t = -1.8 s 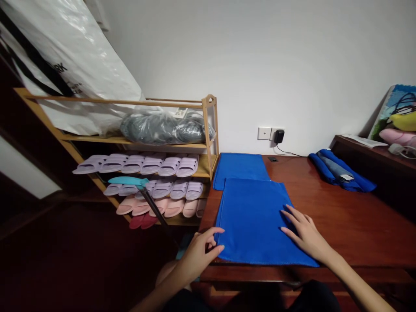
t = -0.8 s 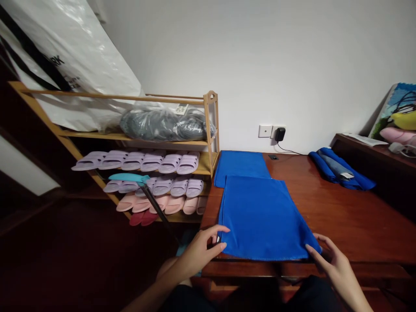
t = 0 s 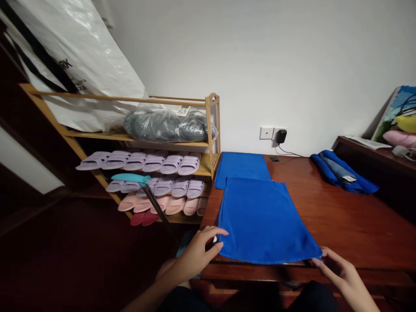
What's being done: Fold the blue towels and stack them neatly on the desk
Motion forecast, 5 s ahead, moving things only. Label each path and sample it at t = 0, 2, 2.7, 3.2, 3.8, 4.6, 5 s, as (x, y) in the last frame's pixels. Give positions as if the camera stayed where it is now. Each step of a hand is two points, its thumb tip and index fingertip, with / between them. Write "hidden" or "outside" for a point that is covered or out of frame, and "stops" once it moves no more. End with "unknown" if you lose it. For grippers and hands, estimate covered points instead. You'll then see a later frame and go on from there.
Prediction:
blue towel: (261, 220) (259, 227) (257, 229) (258, 229) (259, 226) (258, 222) (255, 218)
left hand: (221, 242)/(229, 235) (213, 271)/(207, 277) (242, 189)/(241, 178) (243, 190)/(242, 181) (236, 176)/(231, 176) (234, 177)/(233, 170) (235, 252)/(244, 225)
right hand: (314, 260)/(316, 263) (323, 264)/(317, 259) (267, 190)/(269, 180) (269, 194)/(271, 183) (280, 181)/(285, 184) (273, 175)/(276, 174) (277, 241)/(272, 215)

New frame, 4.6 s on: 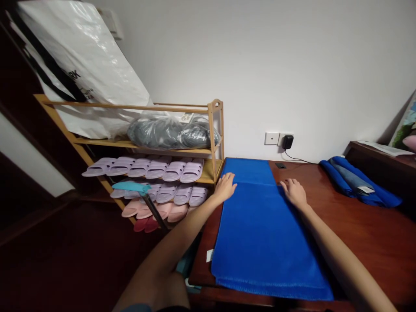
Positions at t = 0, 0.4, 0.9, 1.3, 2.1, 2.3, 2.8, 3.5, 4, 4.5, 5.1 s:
blue towel: (264, 236) (260, 235) (264, 240) (265, 240) (267, 259) (266, 267) (273, 271) (267, 234) (257, 219) (255, 222) (256, 225)
blue towel: (249, 172) (249, 172) (249, 172) (249, 172) (252, 195) (252, 201) (253, 200) hidden hidden hidden hidden
left hand: (238, 185)/(237, 178) (238, 275)/(249, 243) (234, 295)/(253, 266) (233, 206)/(235, 194) (241, 249)/(243, 223) (239, 257)/(242, 234) (231, 229)/(227, 223) (217, 160)/(215, 161) (228, 165)/(225, 170) (227, 178)/(224, 176) (245, 209)/(244, 193)
right hand: (280, 183)/(284, 182) (286, 263)/(280, 230) (304, 281)/(292, 246) (287, 197)/(285, 188) (285, 247)/(282, 222) (295, 255)/(288, 231) (316, 234)/(317, 233) (322, 168)/(320, 168) (280, 170)/(283, 176) (275, 178)/(278, 177) (266, 206)/(268, 192)

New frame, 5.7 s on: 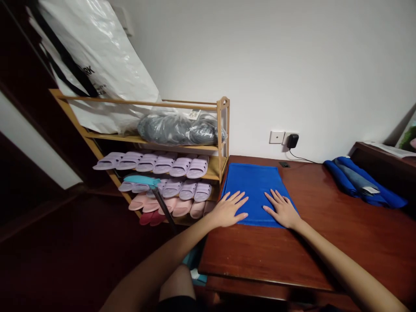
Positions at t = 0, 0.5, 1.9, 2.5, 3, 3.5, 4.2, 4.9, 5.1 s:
blue towel: (256, 194) (252, 177) (258, 177) (255, 177) stops
blue towel: (339, 177) (339, 177) (330, 181) (315, 214) (310, 238) (276, 234) (264, 245) (269, 249) (269, 242)
gray-blue towel: (358, 180) (358, 180) (358, 180) (358, 180) (368, 205) (362, 194) (368, 199) stops
left hand: (247, 215)/(250, 198) (244, 194)/(246, 182) (242, 189)/(244, 181) (293, 255)/(313, 233) (278, 278)/(297, 261) (237, 257)/(244, 237) (224, 236)/(236, 223) (250, 186)/(263, 189) (261, 183)/(272, 183)
right hand: (264, 208)/(265, 193) (258, 189)/(261, 179) (322, 198)/(324, 198) (296, 267)/(291, 257) (326, 201)/(333, 190) (328, 183)/(333, 179) (297, 279)/(290, 242) (280, 307)/(281, 272) (274, 292)/(275, 263)

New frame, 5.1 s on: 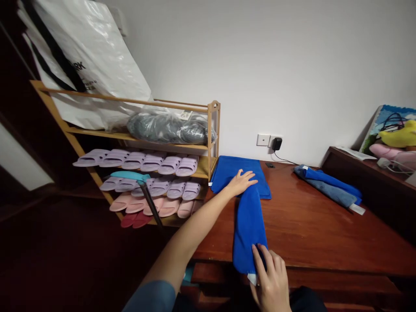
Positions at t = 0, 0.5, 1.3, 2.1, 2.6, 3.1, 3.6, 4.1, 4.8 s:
blue towel: (250, 229) (248, 221) (283, 243) (283, 237) (281, 237) (270, 237) (270, 236) (264, 239) (282, 240)
left hand: (246, 180)/(256, 181) (226, 191)/(236, 189) (265, 240)/(269, 217) (265, 241)/(267, 221) (276, 246)/(280, 232) (233, 239)/(244, 228) (253, 242)/(259, 223) (221, 230)/(225, 229) (245, 203)/(243, 198)
right hand: (252, 272)/(254, 246) (248, 258)/(242, 251) (312, 264)/(327, 257) (292, 205)/(292, 207) (273, 214)/(273, 199) (272, 213)/(272, 201) unknown

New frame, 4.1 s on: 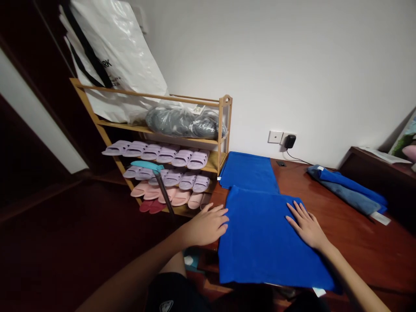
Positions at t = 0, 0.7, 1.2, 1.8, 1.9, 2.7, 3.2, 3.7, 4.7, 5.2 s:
blue towel: (270, 237) (289, 241) (290, 240) (297, 229) (297, 230) (298, 227) (297, 226) (296, 226) (273, 232) (275, 235)
left hand: (227, 224)/(231, 223) (252, 200)/(251, 194) (249, 194)/(247, 193) (258, 182)/(261, 178) (266, 194)/(269, 187) (259, 257)/(269, 233) (262, 255)/(269, 236) (296, 213)/(296, 203) (206, 209)/(213, 199) (217, 189)/(215, 190)

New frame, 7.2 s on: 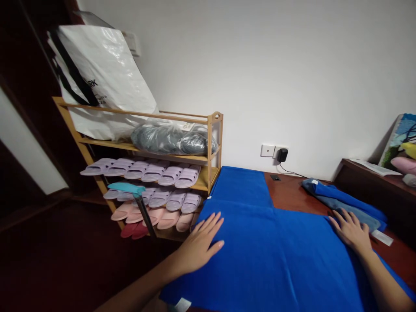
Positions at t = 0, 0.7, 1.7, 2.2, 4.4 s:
left hand: (220, 241)/(225, 219) (215, 219)/(216, 208) (214, 198)/(212, 194) (212, 194)/(205, 202) (280, 206)/(277, 202)
right hand: (331, 220)/(333, 213) (329, 221)/(328, 216) (306, 211)/(313, 206) (339, 227)/(344, 222) unknown

